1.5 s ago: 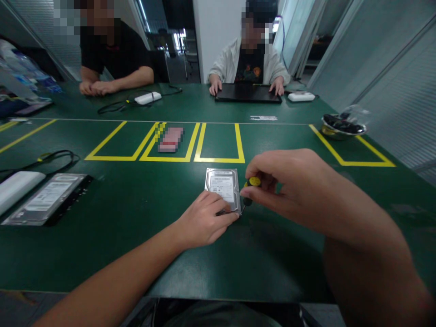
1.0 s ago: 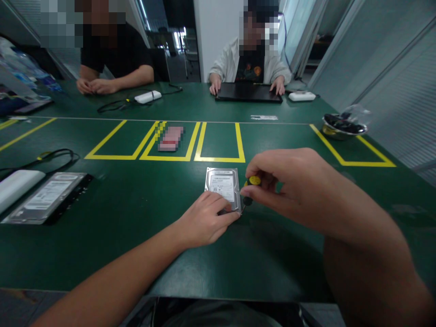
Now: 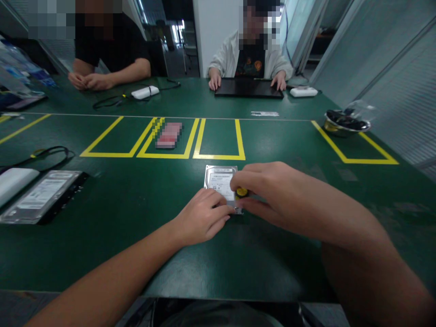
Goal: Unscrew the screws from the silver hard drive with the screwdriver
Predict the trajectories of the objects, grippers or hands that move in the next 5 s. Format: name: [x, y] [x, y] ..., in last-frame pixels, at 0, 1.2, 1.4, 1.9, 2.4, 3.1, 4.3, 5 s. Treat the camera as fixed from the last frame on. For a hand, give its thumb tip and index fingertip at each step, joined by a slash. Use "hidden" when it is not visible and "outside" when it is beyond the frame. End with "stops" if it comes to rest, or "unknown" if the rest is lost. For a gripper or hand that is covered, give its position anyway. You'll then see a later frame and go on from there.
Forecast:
black and yellow screwdriver: [241, 193] [287, 158] [286, 160] [284, 160] [283, 160] [285, 162] [263, 185] [256, 189]
left hand: [227, 216]/[233, 212] [250, 213]/[249, 211] [252, 213]/[248, 214] [251, 215]/[248, 216] [253, 215]/[248, 216] [240, 210]/[239, 211] [239, 215]/[236, 214] [240, 214]/[239, 214]
right hand: [241, 199]/[245, 201] [287, 147]/[293, 145] [288, 148]/[292, 148] [286, 150]/[292, 150] [289, 147]/[294, 150] [288, 149]/[295, 149] [263, 179]/[268, 178] [257, 186]/[265, 188]

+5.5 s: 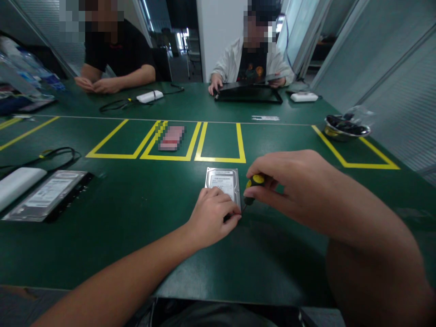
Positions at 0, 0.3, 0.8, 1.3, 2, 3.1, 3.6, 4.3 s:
black and yellow screwdriver: [251, 190] [250, 189] [247, 190] [251, 192] [250, 193] [253, 193] [259, 192] [253, 197]
left hand: [239, 215]/[238, 215] [238, 215]/[238, 214] [238, 216]/[238, 214] [238, 216]/[236, 214] [210, 193]/[216, 194] [238, 216]/[237, 214] [238, 216]/[236, 215] [236, 216]/[233, 217]
right hand: [252, 187]/[257, 188] [250, 186]/[254, 186] [247, 187]/[252, 187] [253, 189]/[262, 191] [253, 192]/[260, 194] [256, 192]/[263, 192] [258, 187]/[269, 185] [261, 191]/[256, 193]

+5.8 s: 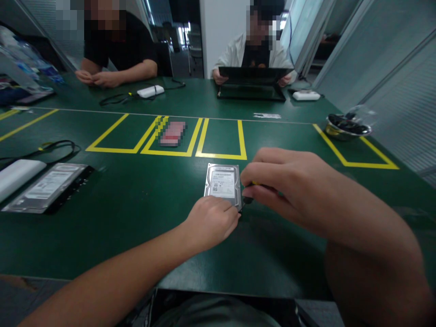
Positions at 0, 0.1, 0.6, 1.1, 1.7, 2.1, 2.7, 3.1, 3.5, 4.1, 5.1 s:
right hand: [251, 187]/[250, 193] [252, 187]/[252, 194] [258, 186]/[254, 189] [257, 184]/[254, 192] [253, 192]/[252, 195] [250, 195]/[255, 197] [253, 189]/[261, 193] stops

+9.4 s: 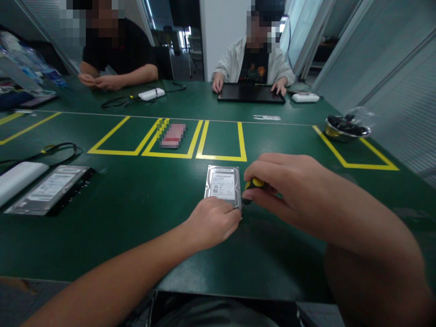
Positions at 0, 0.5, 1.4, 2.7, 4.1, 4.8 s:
black and yellow screwdriver: [249, 190] [248, 189] [248, 188] [249, 189] [247, 191] [251, 181]
left hand: [239, 218]/[234, 219] [240, 219]/[236, 218] [241, 218]/[237, 218] [240, 219]/[233, 221] [241, 224]/[231, 227] [241, 224]/[231, 227]
right hand: [252, 190]/[256, 194] [249, 192]/[250, 192] [249, 192]/[251, 193] [253, 190]/[257, 193] [251, 193]/[254, 196] [258, 173]/[247, 171]

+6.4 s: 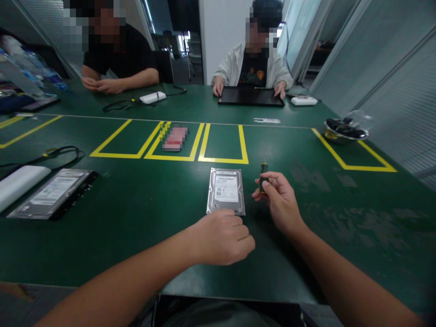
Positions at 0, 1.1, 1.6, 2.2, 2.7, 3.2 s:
black and yellow screwdriver: [264, 177] [256, 176] [255, 176] [256, 176] [256, 174] [246, 166]
left hand: [250, 242]/[241, 244] [208, 215]/[211, 212] stops
right hand: [263, 181]/[262, 176] [255, 187]/[253, 183] [253, 189]/[251, 184] [254, 190]/[251, 185] [260, 194]/[252, 176] [248, 182]/[232, 154]

